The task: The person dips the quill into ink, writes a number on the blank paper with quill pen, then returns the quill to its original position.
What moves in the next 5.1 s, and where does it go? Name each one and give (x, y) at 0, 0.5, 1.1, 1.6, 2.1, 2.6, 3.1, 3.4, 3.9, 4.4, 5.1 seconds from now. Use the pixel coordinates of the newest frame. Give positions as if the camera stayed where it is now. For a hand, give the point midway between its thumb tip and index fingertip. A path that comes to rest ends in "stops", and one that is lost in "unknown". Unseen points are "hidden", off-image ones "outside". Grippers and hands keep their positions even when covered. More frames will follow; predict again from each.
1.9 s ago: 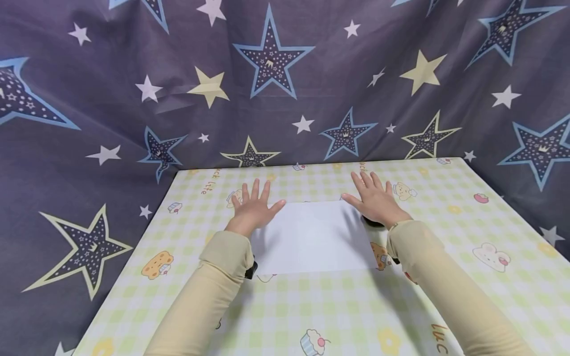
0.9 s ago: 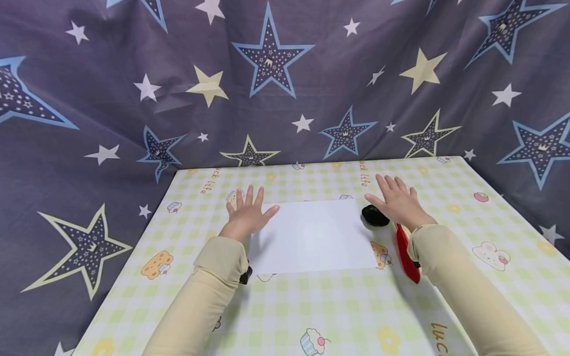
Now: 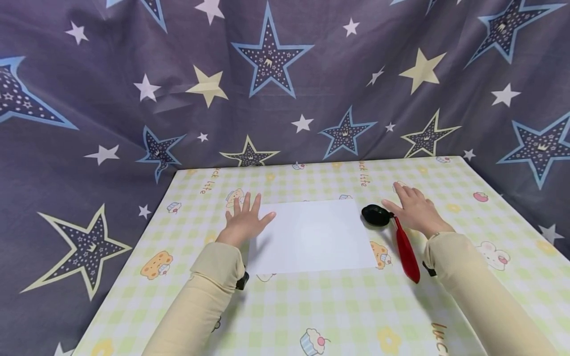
right hand: (379, 191) (383, 195) (384, 200) (381, 205) (384, 211) (383, 221) (388, 226) (387, 225) (385, 222) (387, 214) (382, 214)

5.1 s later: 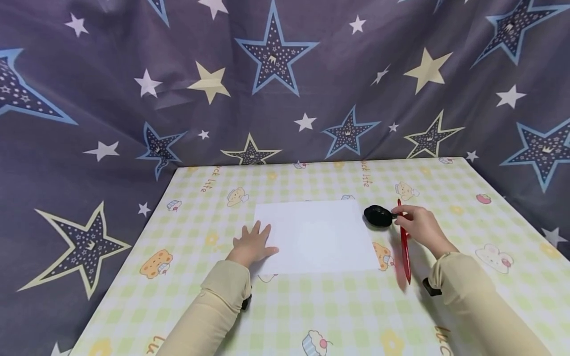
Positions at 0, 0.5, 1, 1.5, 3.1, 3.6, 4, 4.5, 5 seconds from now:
red feather quill pen: (404, 243) (393, 239) (387, 226) (386, 212) (436, 200) (435, 204) (433, 206) (430, 207) (427, 208)

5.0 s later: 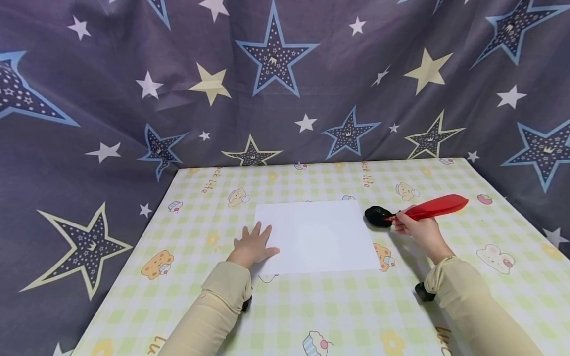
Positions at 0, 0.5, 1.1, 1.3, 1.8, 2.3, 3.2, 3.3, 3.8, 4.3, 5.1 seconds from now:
red feather quill pen: (427, 209) (425, 209) (427, 207) (428, 203) (426, 192) (424, 182) (409, 162) (405, 161) (386, 159) (375, 159) (359, 168)
right hand: (387, 213) (387, 215) (387, 213) (388, 209) (384, 199) (380, 189) (364, 170) (361, 169) (345, 167) (335, 169) (323, 178)

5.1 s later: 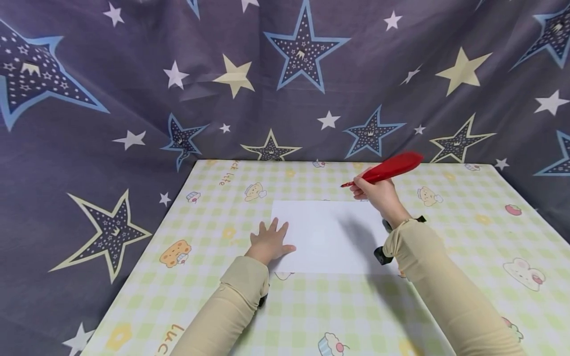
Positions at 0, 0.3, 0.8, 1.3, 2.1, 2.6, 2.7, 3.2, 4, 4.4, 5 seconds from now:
red feather quill pen: (385, 170) (382, 173) (374, 176) (367, 183) (363, 186) (359, 189) (359, 189) (357, 190) (356, 191) (354, 194) (354, 195)
right hand: (347, 178) (344, 181) (340, 186) (336, 193) (333, 197) (332, 199) (332, 199) (331, 201) (329, 203) (328, 205) (327, 208)

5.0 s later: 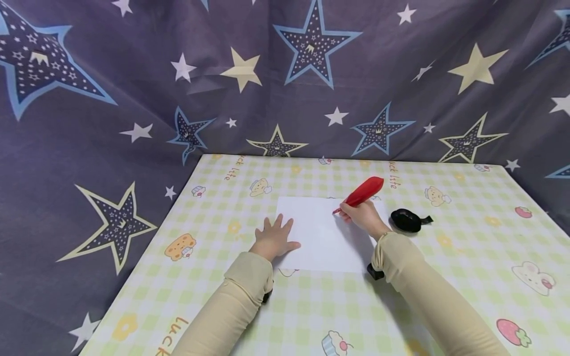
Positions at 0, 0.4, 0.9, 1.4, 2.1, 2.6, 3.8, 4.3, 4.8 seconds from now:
red feather quill pen: (361, 194) (361, 196) (361, 198) (362, 201) (363, 202) (363, 204) (365, 208) stops
right hand: (333, 206) (333, 208) (334, 211) (334, 213) (335, 216) (335, 217) (336, 222) (337, 224) (338, 226)

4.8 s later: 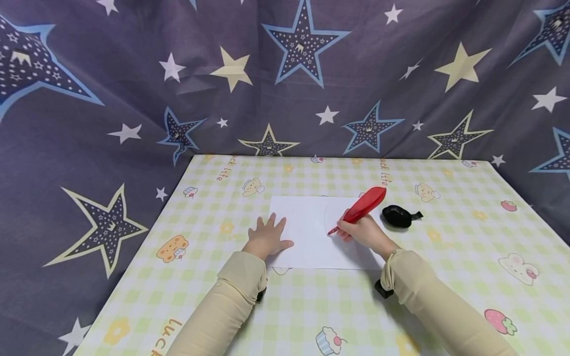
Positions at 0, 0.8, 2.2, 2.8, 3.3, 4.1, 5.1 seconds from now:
red feather quill pen: (359, 209) (362, 212) (369, 215) (373, 217) (375, 217) (381, 217) (390, 215)
right hand: (330, 224) (333, 228) (340, 233) (344, 234) (345, 234) (352, 235) (360, 232)

